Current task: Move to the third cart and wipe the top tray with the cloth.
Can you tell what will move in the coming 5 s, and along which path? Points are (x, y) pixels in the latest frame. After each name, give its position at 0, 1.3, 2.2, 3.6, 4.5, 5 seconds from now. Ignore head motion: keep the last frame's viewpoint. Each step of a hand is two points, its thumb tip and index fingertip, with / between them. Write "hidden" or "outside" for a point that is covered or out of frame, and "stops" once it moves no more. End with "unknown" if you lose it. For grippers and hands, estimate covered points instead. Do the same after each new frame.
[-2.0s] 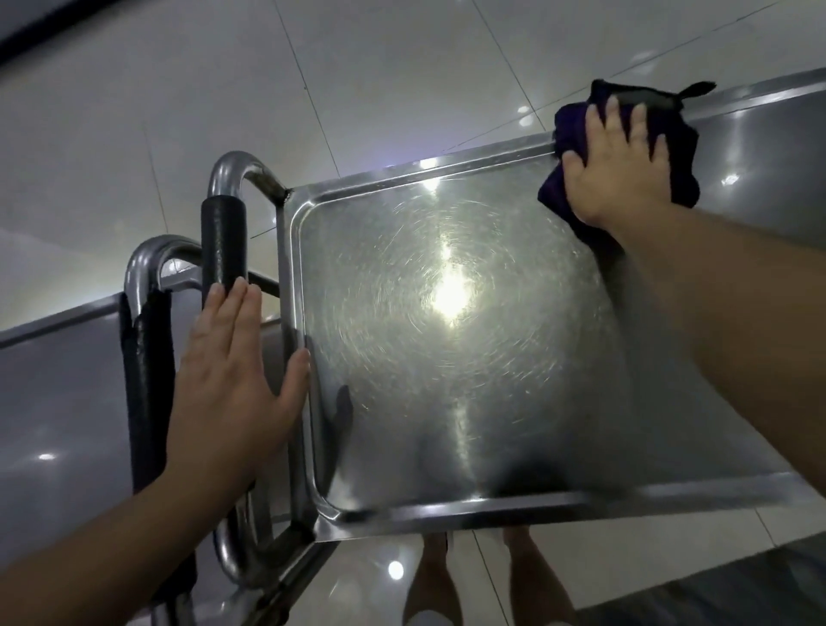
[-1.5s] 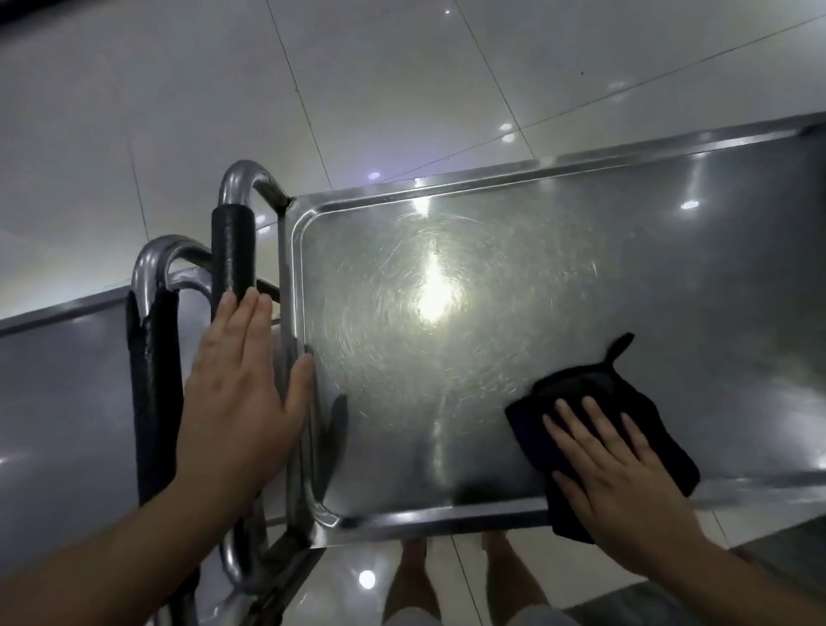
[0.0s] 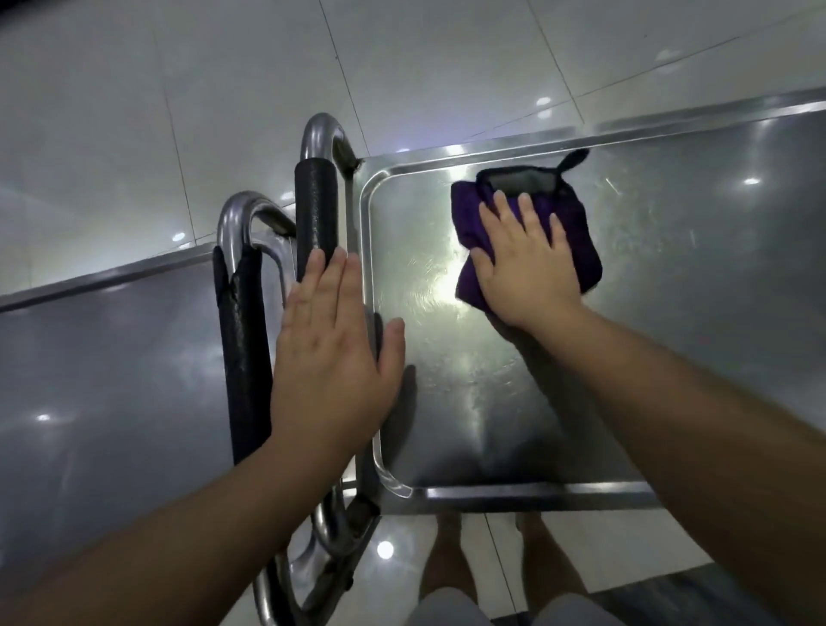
dark purple cloth: (524, 238) (441, 461) (432, 428) (760, 403) (789, 393) outside
left hand: (393, 316)/(345, 255) (372, 324)/(347, 257) (368, 315)/(349, 251) (530, 370)/(513, 320) (655, 309)/(645, 266) (654, 310)/(633, 267)
right hand: (479, 247)/(487, 207) (406, 518)/(394, 477) (388, 467)/(376, 417) (694, 408)/(717, 343) (749, 410)/(739, 356) outside

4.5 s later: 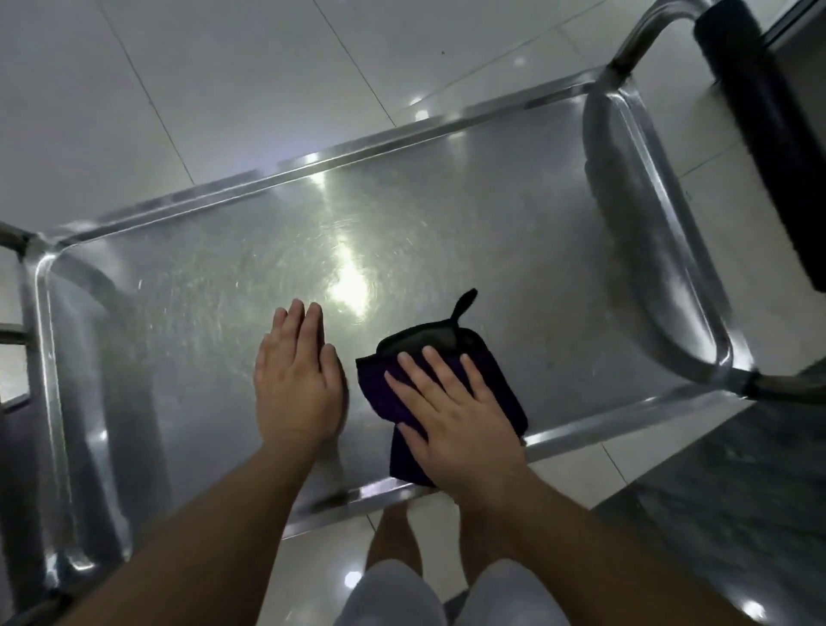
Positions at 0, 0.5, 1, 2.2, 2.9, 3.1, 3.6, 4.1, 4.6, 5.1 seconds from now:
dark purple cloth: (439, 398) (657, 305) (384, 307) (496, 139) (377, 236) (518, 131) (656, 303) (587, 192) (588, 287) (518, 233)
right hand: (408, 420)/(398, 372) (617, 300)/(641, 261) (350, 330)/(340, 286) (456, 145)/(458, 102) (356, 266)/(336, 225) (479, 144)/(487, 95) (615, 315)/(628, 269) (549, 198)/(554, 157) (551, 305)/(549, 262) (478, 246)/(480, 206)

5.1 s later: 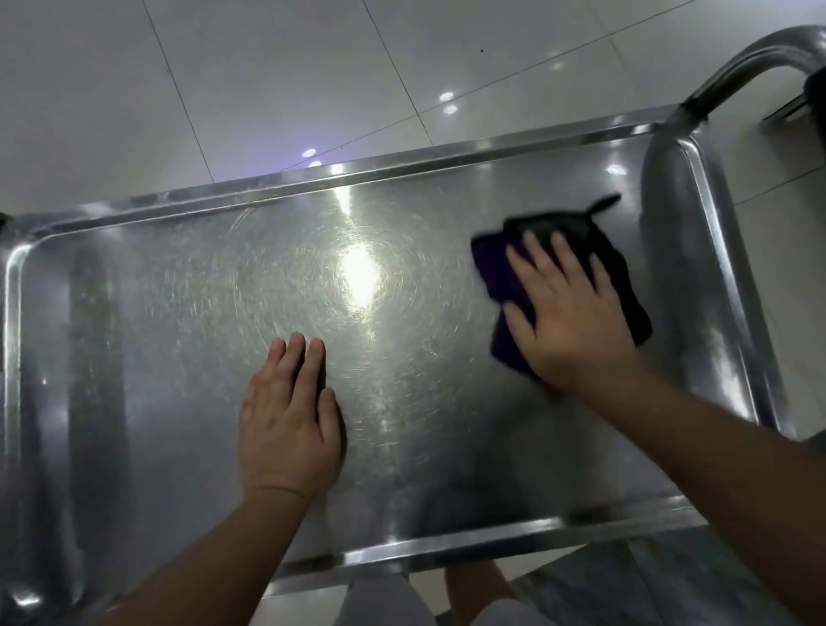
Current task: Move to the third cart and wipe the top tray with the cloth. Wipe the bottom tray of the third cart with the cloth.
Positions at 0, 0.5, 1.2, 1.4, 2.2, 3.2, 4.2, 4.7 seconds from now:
dark purple cloth: (558, 293) (489, 343) (401, 243) (433, 418) (401, 381) outside outside outside
left hand: (320, 389)/(306, 342) (320, 390)/(307, 343) (319, 389)/(305, 341) (319, 389)/(305, 340) (312, 391)/(304, 341) (237, 492)/(246, 443) outside outside
right hand: (510, 302)/(517, 253) (446, 372)/(451, 313) (353, 257)/(363, 207) (394, 452)/(391, 391) (365, 400)/(358, 364) (390, 572)/(378, 606) outside outside

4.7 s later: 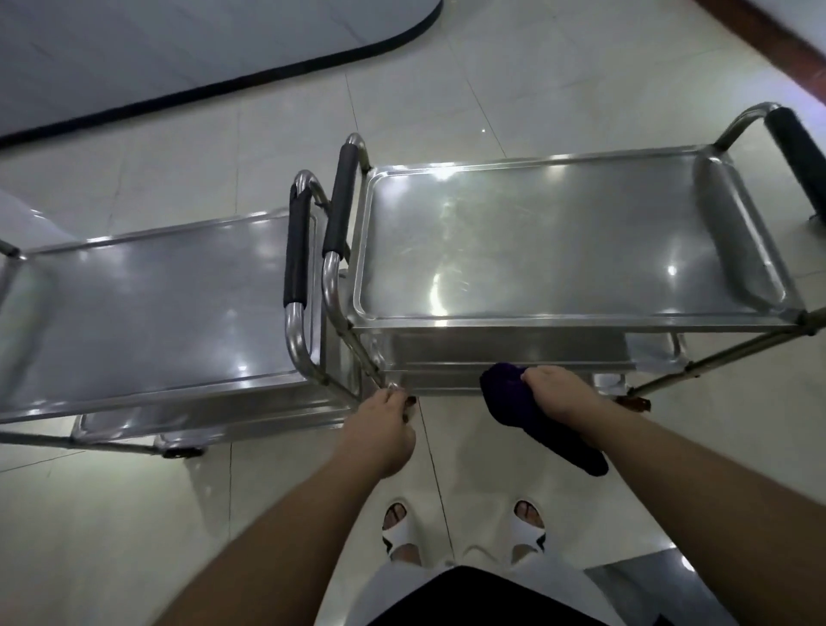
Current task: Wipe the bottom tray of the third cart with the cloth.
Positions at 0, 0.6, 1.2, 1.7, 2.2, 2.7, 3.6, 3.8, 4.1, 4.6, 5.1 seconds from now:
dark purple cloth: (536, 413) (485, 446) (468, 401) (433, 348) (401, 350) (404, 353) (436, 321) (392, 332) (464, 310) (420, 308) (400, 354)
left hand: (405, 420)/(404, 395) (374, 441)/(369, 418) (391, 382)/(379, 372) (366, 345)/(363, 347) stops
right hand: (531, 376)/(521, 396) (472, 408)/(472, 431) (463, 375)/(460, 392) (432, 328)/(429, 341) (400, 334)/(400, 334) (385, 355)/(380, 338) (415, 316)/(420, 300) (374, 330)/(372, 314) (446, 303)/(451, 288) (399, 306)/(401, 289) (380, 360)/(371, 345)

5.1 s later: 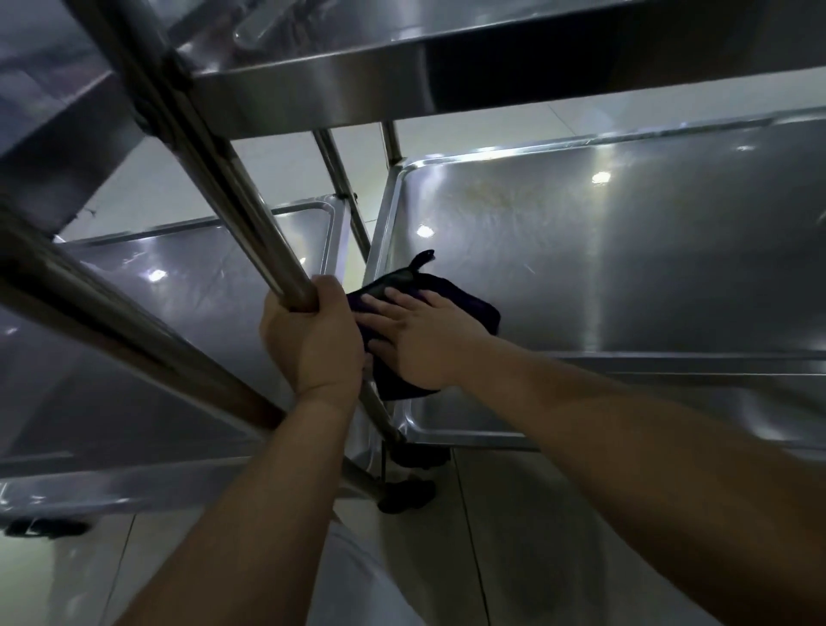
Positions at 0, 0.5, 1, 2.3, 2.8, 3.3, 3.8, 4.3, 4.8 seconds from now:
dark purple cloth: (419, 329) (638, 318) (642, 316) outside outside (712, 263) outside (821, 297) outside
left hand: (314, 276)/(318, 293) (315, 272)/(317, 289) (351, 325)/(320, 327) (645, 296)/(631, 286) (657, 299)/(632, 278) (652, 305)/(632, 280) (656, 303)/(630, 277) (651, 307)/(632, 280) (650, 303)/(636, 289)
right hand: (371, 337)/(353, 305) (582, 305)/(574, 270) (586, 303)/(582, 266) (813, 290)/(796, 251) outside (671, 258)/(651, 227) outside (772, 294)/(740, 257) outside

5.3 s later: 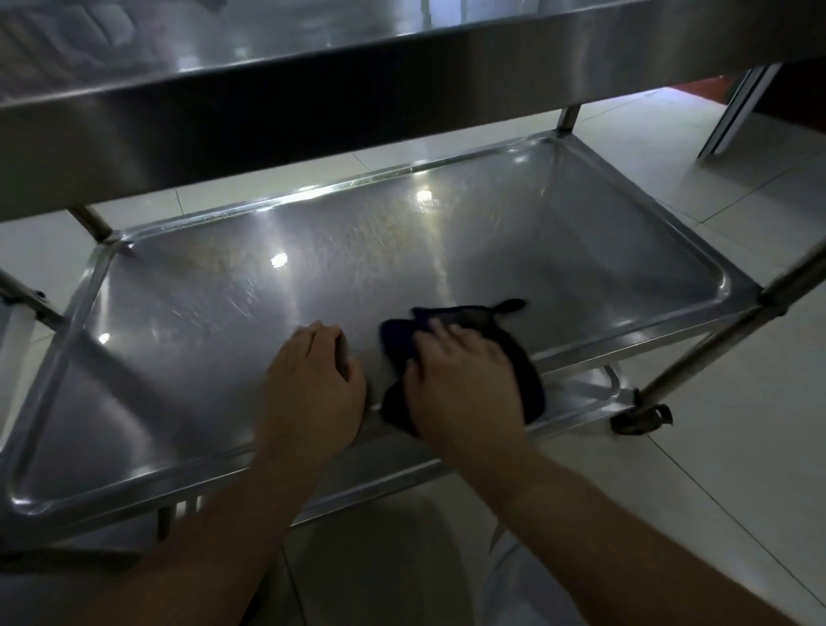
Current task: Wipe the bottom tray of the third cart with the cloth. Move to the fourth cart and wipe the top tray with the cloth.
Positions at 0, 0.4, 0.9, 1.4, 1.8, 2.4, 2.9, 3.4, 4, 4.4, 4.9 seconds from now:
dark purple cloth: (461, 368) (513, 344) (412, 393) (407, 413) (534, 585) hidden hidden hidden hidden hidden outside
left hand: (346, 359)/(337, 346) (336, 356)/(331, 334) (306, 356)/(321, 330) (254, 424)/(268, 398) (65, 586)/(143, 496) unknown
right hand: (420, 361)/(429, 351) (471, 328)/(472, 305) (364, 389)/(369, 373) (349, 386)/(383, 404) (421, 504)/(503, 562) unknown

